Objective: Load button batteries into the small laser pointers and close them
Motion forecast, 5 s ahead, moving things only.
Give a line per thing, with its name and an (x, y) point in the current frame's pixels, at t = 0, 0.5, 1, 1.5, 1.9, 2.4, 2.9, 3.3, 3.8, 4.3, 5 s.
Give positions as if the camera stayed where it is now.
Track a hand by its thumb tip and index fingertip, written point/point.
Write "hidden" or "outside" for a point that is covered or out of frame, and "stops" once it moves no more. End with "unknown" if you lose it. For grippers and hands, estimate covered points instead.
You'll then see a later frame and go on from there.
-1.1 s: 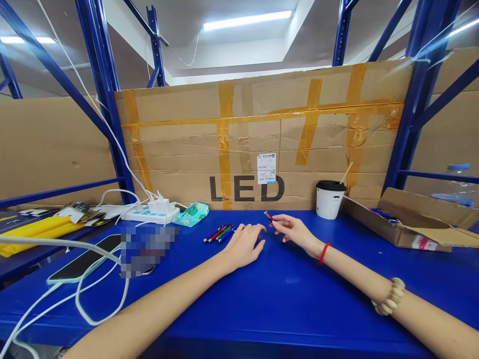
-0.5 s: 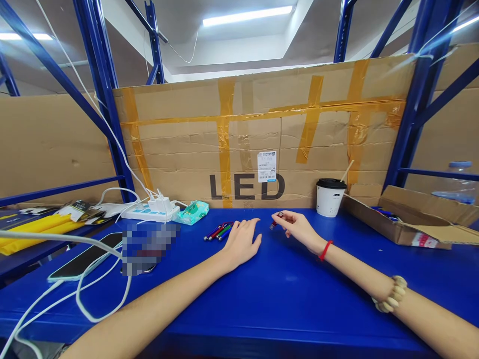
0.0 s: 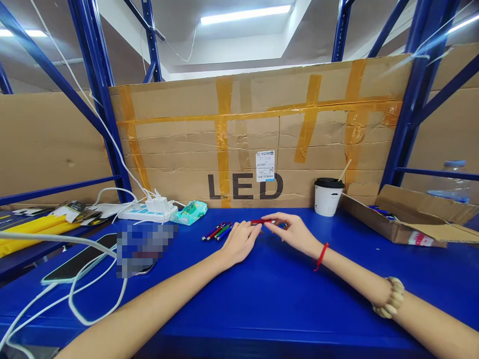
red laser pointer: (260, 221) (259, 235) (261, 239) (263, 244) (253, 239) stops
green laser pointer: (222, 231) (222, 231) (222, 231) (222, 231) (229, 230) (239, 227) (250, 224) (263, 238) (250, 225) (243, 218) (241, 220)
green pointer cap: hidden hidden (283, 225) (283, 225) (283, 225) (283, 225) (283, 225) (283, 225) (283, 225) (270, 233) (262, 230)
left hand: (260, 225)/(261, 238) (261, 236)/(259, 235) (264, 234)/(254, 244) (271, 245)/(261, 248) (241, 217)/(241, 219) (225, 232)/(222, 231) (253, 224)/(252, 224) (268, 240)/(267, 241) (256, 217)/(254, 225) (250, 213)/(249, 227) (253, 217)/(247, 226)
right hand: (267, 224)/(262, 219) (272, 225)/(265, 225) (290, 220)/(291, 220) (280, 230)/(276, 229) (284, 226)/(280, 224) (285, 228)/(280, 224) (287, 228)/(283, 224) (284, 224)/(279, 220) (277, 232)/(276, 231) (274, 232)/(274, 233) (263, 226)/(261, 229)

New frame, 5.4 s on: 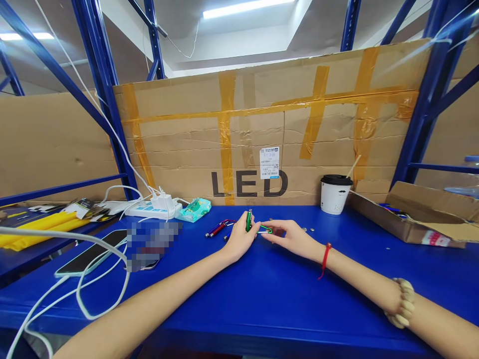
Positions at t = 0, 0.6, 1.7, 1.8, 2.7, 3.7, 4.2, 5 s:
red laser pointer: (255, 237) (255, 237) (255, 237) (255, 237) (255, 237) (255, 237) (255, 237) (252, 222)
green laser pointer: (249, 220) (251, 221) (254, 219) (256, 219) (230, 223) hidden hidden (223, 228)
green pointer cap: (267, 230) (261, 233) (262, 218) (263, 220) hidden hidden hidden hidden
left hand: (261, 221)/(254, 225) (263, 221)/(256, 227) (257, 220)/(262, 217) (255, 221)/(262, 216) (231, 222)/(235, 220) (248, 227)/(244, 219) (258, 228)/(256, 223) (258, 223)/(262, 218)
right hand: (263, 234)/(258, 228) (264, 235)/(260, 238) (269, 223)/(259, 213) (269, 224)/(259, 214) (276, 220)/(268, 212) (288, 210)/(281, 206) (293, 222)/(295, 223) (288, 235)/(288, 231)

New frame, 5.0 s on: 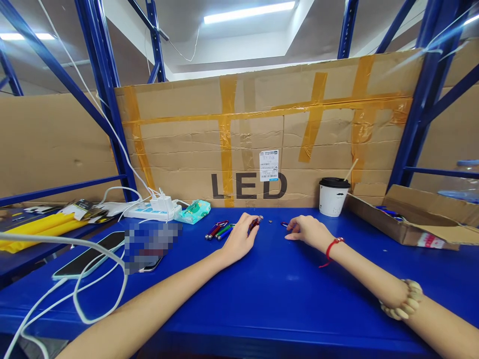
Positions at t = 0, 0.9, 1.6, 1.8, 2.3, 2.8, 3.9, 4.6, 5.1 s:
red laser pointer: (254, 224) (270, 237) (261, 233) (261, 232) (261, 232) (262, 231) (260, 234) (255, 227) (255, 230)
silver button battery: hidden (277, 238) (269, 223) (267, 226) (265, 229) hidden hidden hidden hidden
left hand: (258, 225)/(262, 220) (271, 241)/(275, 239) (266, 234)/(264, 236) (265, 233)/(264, 236) (263, 234)/(263, 234) (263, 234)/(264, 234) (263, 236)/(263, 236) (257, 229)/(255, 228) (259, 230)/(258, 231)
right hand: (287, 237)/(288, 233) (278, 243)/(279, 239) (271, 223)/(269, 223) (268, 226)/(267, 228) (267, 228)/(266, 230) (266, 234)/(264, 233) (266, 232)/(267, 236) (271, 234)/(267, 222) (267, 238)/(264, 221)

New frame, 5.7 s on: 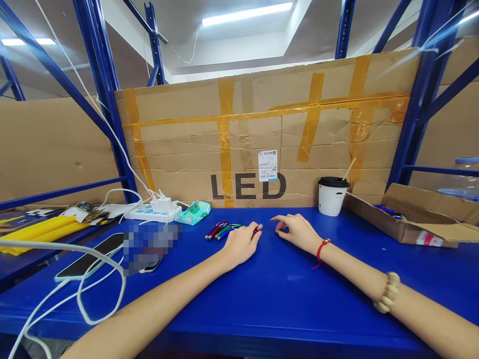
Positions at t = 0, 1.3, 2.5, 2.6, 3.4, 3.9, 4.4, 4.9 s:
silver button battery: hidden hidden (293, 235) (292, 234) (286, 236) (285, 236) (285, 237) (283, 243)
left hand: (260, 232)/(258, 231) (261, 230)/(259, 228) (260, 231)/(263, 224) (263, 233)/(265, 225) (265, 237)/(267, 238) stops
right hand: (279, 230)/(270, 223) (289, 216)/(288, 215) (292, 230)/(300, 237) (290, 230)/(298, 238) (283, 230)/(289, 236) (284, 230)/(284, 233) (282, 232)/(279, 232) (280, 235)/(282, 236)

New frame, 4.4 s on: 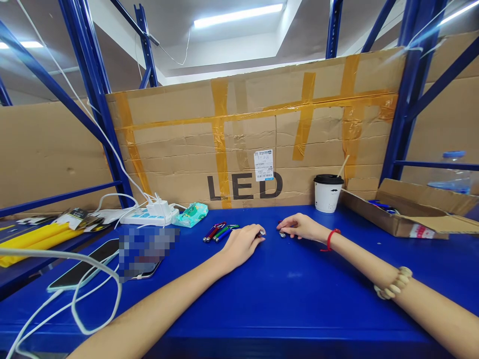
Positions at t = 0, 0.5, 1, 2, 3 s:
right hand: (280, 231)/(276, 231) (278, 234)/(279, 235) (279, 233)/(277, 233) (268, 218)/(264, 213) (261, 231)/(260, 229)

